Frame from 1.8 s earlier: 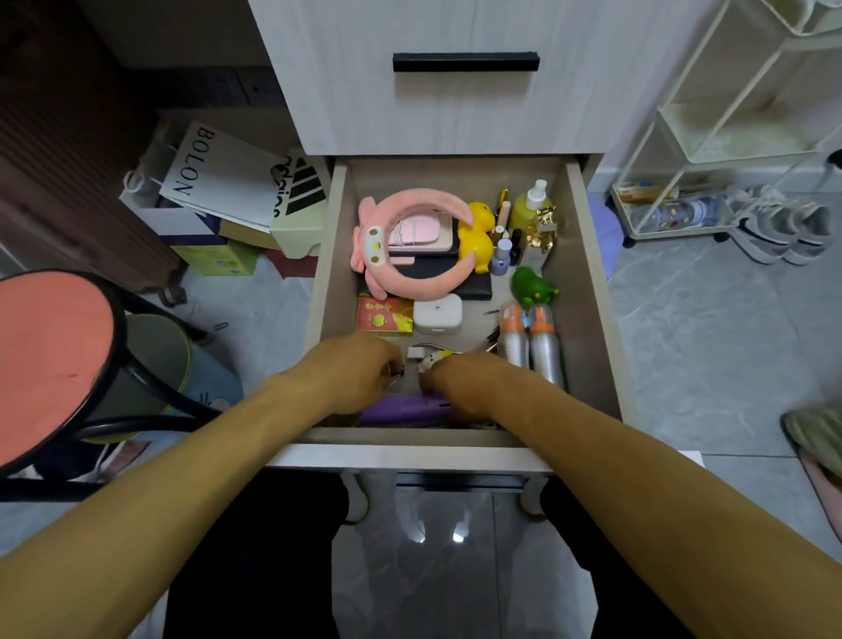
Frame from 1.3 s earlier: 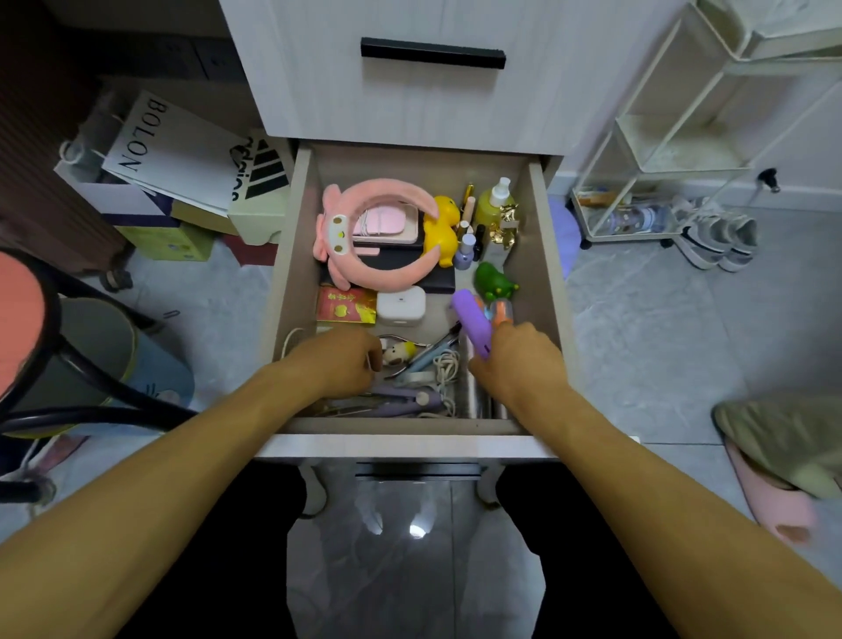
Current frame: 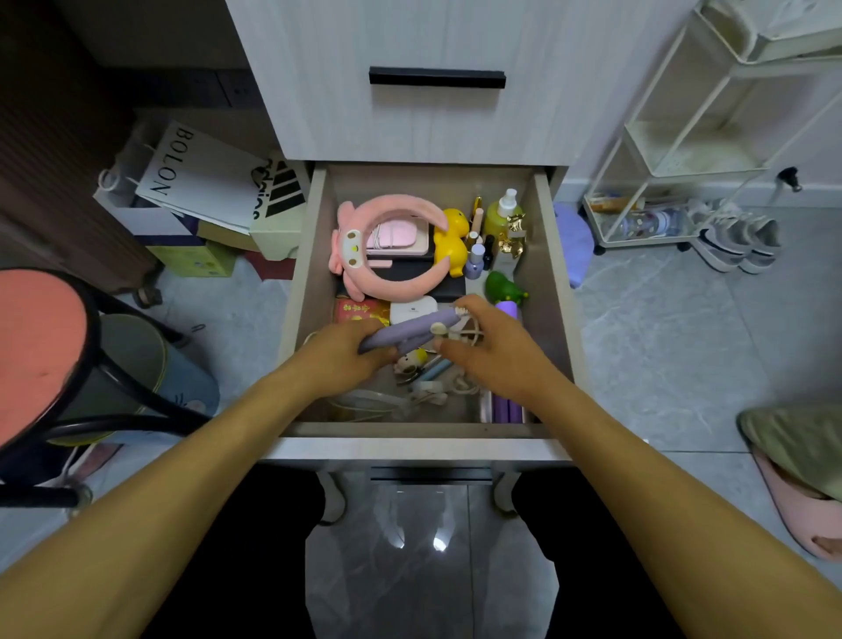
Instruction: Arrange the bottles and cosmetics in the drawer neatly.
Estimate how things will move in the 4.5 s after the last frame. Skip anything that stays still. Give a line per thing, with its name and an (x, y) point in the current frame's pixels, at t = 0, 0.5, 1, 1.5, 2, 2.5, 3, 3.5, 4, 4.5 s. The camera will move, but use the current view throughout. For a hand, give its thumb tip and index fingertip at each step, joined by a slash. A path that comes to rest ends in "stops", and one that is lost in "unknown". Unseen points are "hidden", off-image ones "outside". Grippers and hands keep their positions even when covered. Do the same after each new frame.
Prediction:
lavender curling iron with cord: (410, 331) (453, 361) (508, 375) (520, 328) (490, 313) stops
small clear plastic case: hidden hidden hidden (398, 391) (380, 383) (360, 375) (341, 366) (327, 352) (329, 349) (336, 349)
small clear box with yellow contents: hidden hidden hidden hidden hidden hidden (343, 406) (339, 408) (353, 401) (363, 402)
left hand: (395, 346)/(394, 346) (441, 353)/(453, 348) (415, 409)/(410, 401) (392, 398)/(395, 394) (334, 376)/(333, 369) (344, 384)/(333, 373) (325, 377)/(325, 361) (323, 364)/(316, 354) (327, 363)/(320, 352) (328, 359)/(323, 340)
right hand: (434, 336)/(443, 319) (465, 310)/(510, 292) (461, 338)/(473, 292) (456, 366)/(438, 317) (406, 397)/(397, 380) (424, 367)/(427, 367) (411, 372)/(425, 375) (355, 410)/(343, 392) (356, 404)/(359, 382) (370, 404)/(362, 379)

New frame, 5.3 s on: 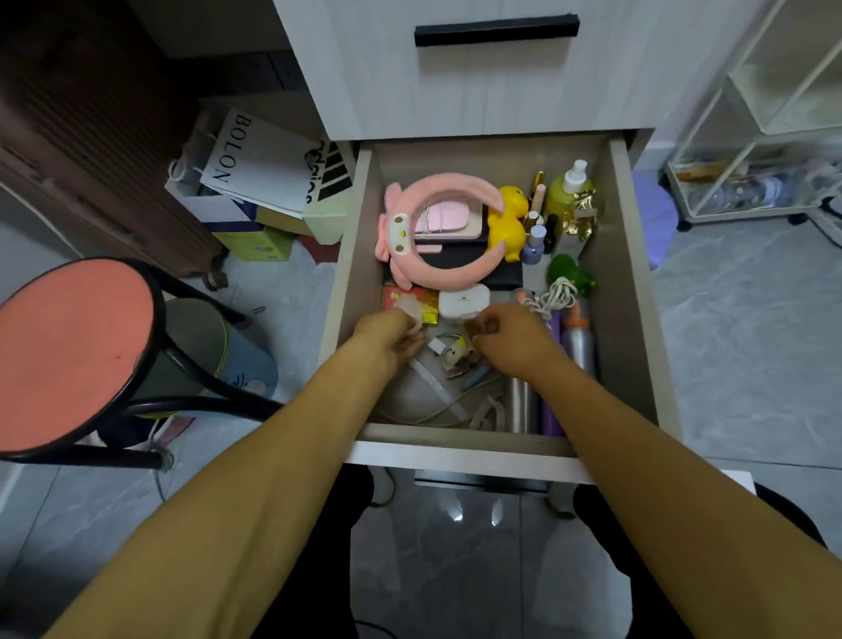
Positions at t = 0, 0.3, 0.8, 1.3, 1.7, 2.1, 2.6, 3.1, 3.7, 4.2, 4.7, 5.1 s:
small clear plastic case: (408, 311) (396, 307) (396, 301) (390, 298) stops
small clear box with yellow contents: (472, 329) (466, 332) (469, 330) (468, 331) (463, 327) (434, 316) (424, 306) stops
left hand: (415, 326)/(409, 318) (405, 310)/(403, 315) (423, 316)/(420, 307) (416, 352)/(406, 306) (435, 329)/(436, 318) (431, 320)/(432, 320) (415, 310)/(415, 308) (419, 351)/(407, 302) (410, 354)/(424, 336) (426, 361)/(429, 347) (414, 368)/(420, 357) (430, 390)/(430, 383)
right hand: (481, 338)/(479, 340) (475, 343)/(476, 347) (473, 338)/(472, 340) (468, 336)/(470, 340) (468, 341)/(469, 331) (461, 332)/(468, 324) (458, 327)/(468, 317) (458, 329)/(466, 328) (472, 369)/(465, 358) (479, 380)/(464, 363) (484, 378)/(465, 357) (468, 398)/(468, 384)

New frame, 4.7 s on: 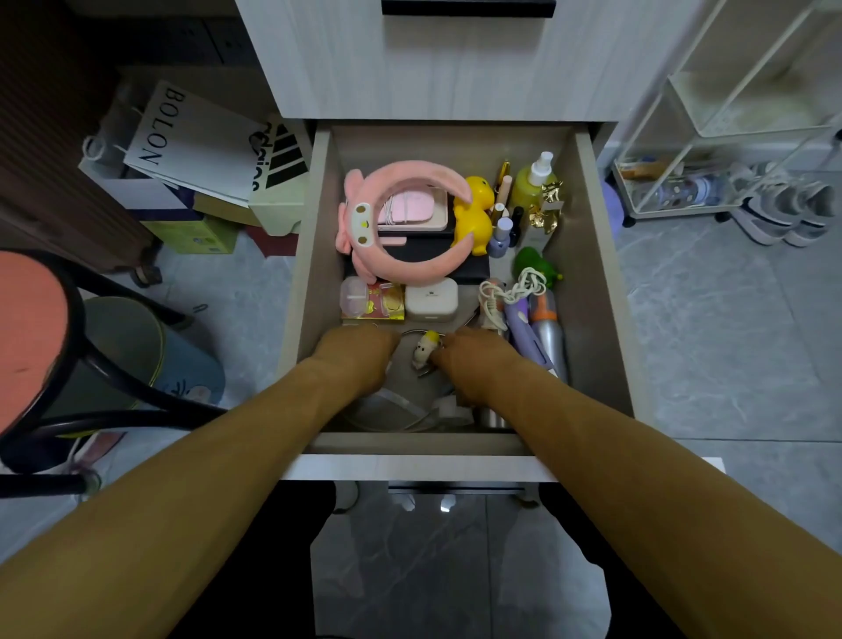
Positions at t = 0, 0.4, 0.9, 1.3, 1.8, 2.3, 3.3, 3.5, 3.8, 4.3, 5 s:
lavender curling iron with cord: (526, 340) (526, 340) (526, 340) (526, 340) (526, 340) (526, 340) (530, 351) (526, 352) (520, 365) (537, 398) (537, 398)
white USB cable: (418, 420) (418, 420) (414, 429) (416, 424) (426, 405) (418, 416) (442, 408) (440, 409) (445, 410) (459, 397) (446, 412)
translucent white strap: (401, 402) (401, 402) (401, 402) (401, 402) (401, 402) (401, 402) (401, 402) (401, 402) (401, 402) (401, 402) (424, 384)
left hand: (383, 366)/(390, 355) (401, 389)/(401, 382) (398, 426)/(409, 430) (373, 378)/(386, 347) (413, 356)/(407, 341) (406, 337)/(397, 320) (433, 316)/(422, 300) (423, 332)/(413, 315) (428, 346)/(422, 328) (405, 350)/(406, 347) (401, 423)/(398, 431)
right hand: (456, 374)/(436, 353) (442, 396)/(441, 382) (452, 427)/(433, 432) (455, 380)/(439, 365) (455, 358)/(448, 357) (475, 324)/(464, 316) (477, 369)/(527, 296) (478, 355)/(526, 294) (502, 352)/(535, 305) (493, 358)/(472, 341) (486, 388)/(475, 381)

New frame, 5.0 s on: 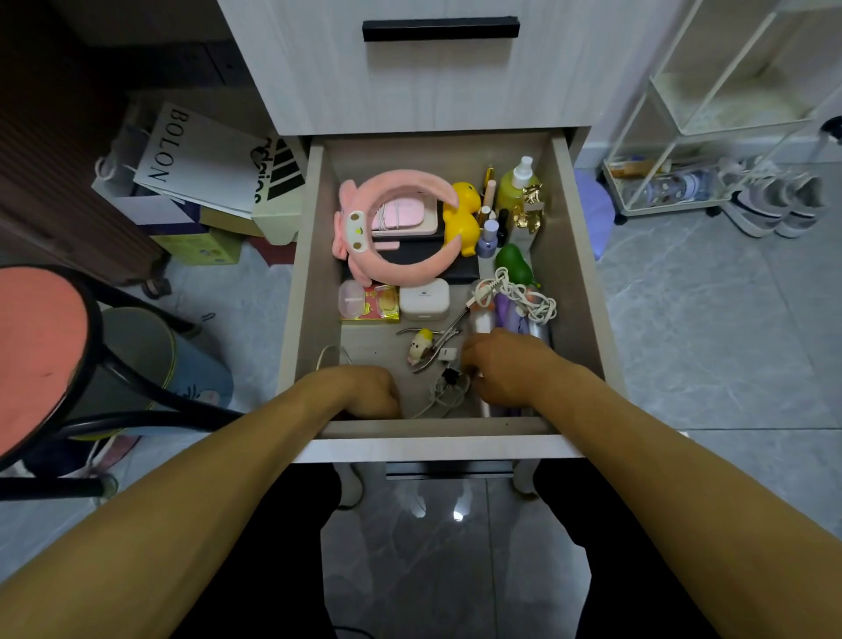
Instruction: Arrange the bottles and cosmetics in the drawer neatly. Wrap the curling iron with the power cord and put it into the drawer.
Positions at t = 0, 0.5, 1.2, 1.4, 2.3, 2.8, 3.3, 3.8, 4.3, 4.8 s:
white USB cable: (434, 398) (427, 354) (450, 238) (480, 252) (448, 320) (451, 330) (460, 357) (456, 334) (438, 342) (430, 336)
translucent white strap: (416, 367) (423, 356) (456, 268) (484, 287) (480, 345) (498, 313) (488, 323) (473, 324) (432, 365) (426, 368)
left hand: (396, 413)/(394, 421) (409, 339)/(399, 356) (388, 251)/(392, 274) (424, 269)/(433, 285) (433, 343)/(430, 318) (435, 332)/(429, 301) (478, 330)/(480, 278) (440, 318)/(451, 319) (411, 330)/(422, 327) (414, 339)/(418, 325)
right hand: (476, 377)/(466, 372) (462, 365)/(431, 349) (492, 244)/(501, 263) (519, 276)/(507, 273) (506, 361)/(487, 322) (504, 339)/(499, 353) (501, 342)/(498, 360) (499, 327)/(491, 339) (496, 325)/(486, 319) (437, 363)/(429, 334)

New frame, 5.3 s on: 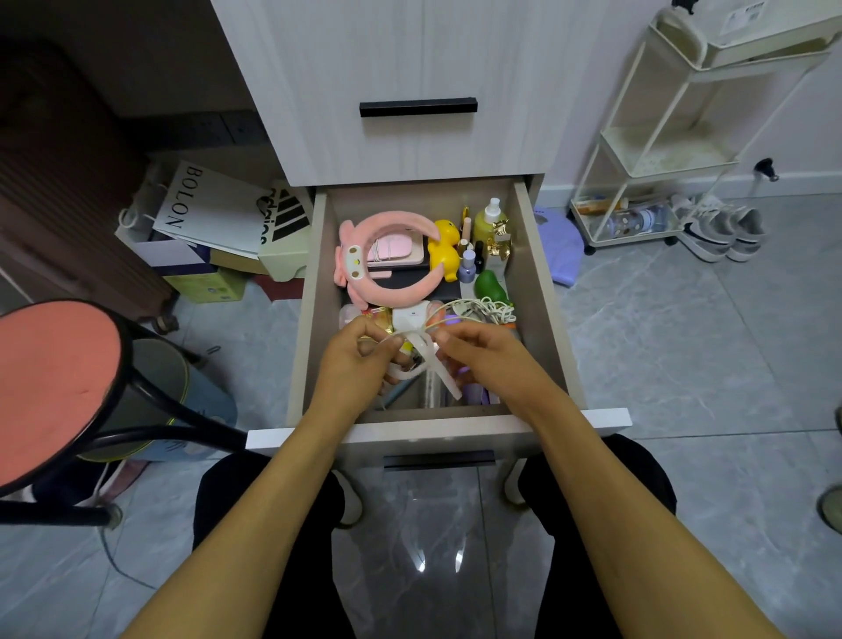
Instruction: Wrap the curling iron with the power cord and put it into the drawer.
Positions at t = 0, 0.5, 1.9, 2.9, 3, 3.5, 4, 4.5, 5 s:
white USB cable: (401, 343) (408, 355) (415, 349) (422, 353) (423, 354) (430, 356) (435, 358) (432, 362) (428, 364)
translucent white strap: (428, 358) (446, 321) (433, 346) (434, 339) (425, 344) (435, 354) stops
left hand: (396, 336)/(390, 347) (385, 332)/(379, 346) (389, 328)/(397, 335) (405, 335)/(402, 337) (404, 334)/(402, 335) (422, 343)/(426, 339) (425, 346)/(433, 340) (432, 351)/(436, 343) (432, 350)/(433, 361)
right hand: (439, 336)/(430, 339) (466, 342)/(456, 344) (434, 350)/(423, 339) (445, 331)/(433, 334) (439, 343)/(430, 336) (441, 346)/(431, 343) (443, 348)/(437, 335) (435, 346)/(434, 339) (442, 360)/(442, 342)

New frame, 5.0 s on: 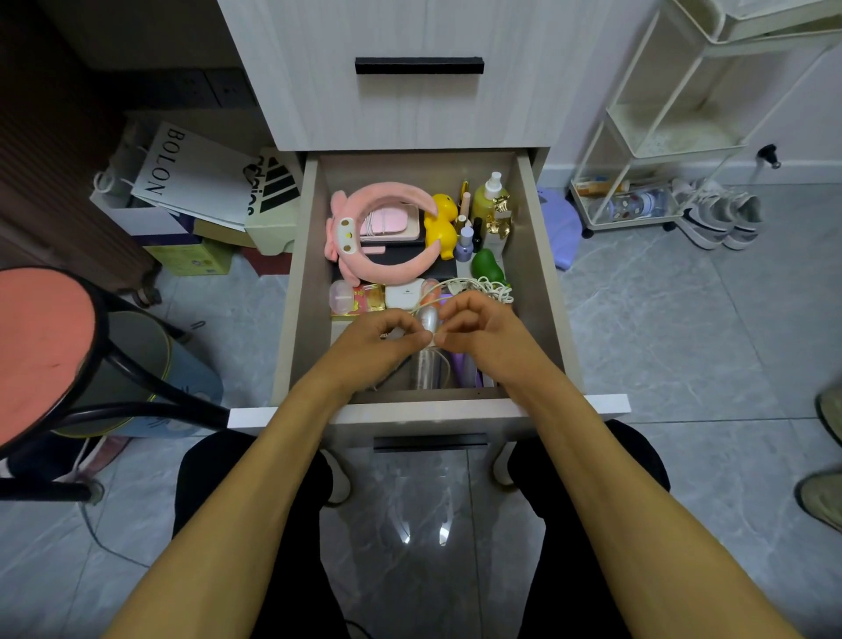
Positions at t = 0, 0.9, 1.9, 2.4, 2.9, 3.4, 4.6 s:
white USB cable: (424, 345) (414, 338) (423, 331) (424, 333) (421, 329) stops
translucent white strap: (429, 335) (401, 348) (436, 326) (422, 330) (419, 345) (432, 337) (415, 352)
left hand: (429, 331)/(429, 342) (386, 334)/(404, 314) (423, 334)/(424, 321) (411, 326)/(422, 316) (408, 322)/(416, 317) (396, 321)/(404, 321) (406, 327)/(417, 328)
right hand: (439, 341)/(439, 322) (449, 324)/(429, 325) (456, 311)/(447, 313) (424, 314)/(419, 313) (432, 327)/(428, 334) (459, 319)/(459, 335) (432, 326)/(423, 333)

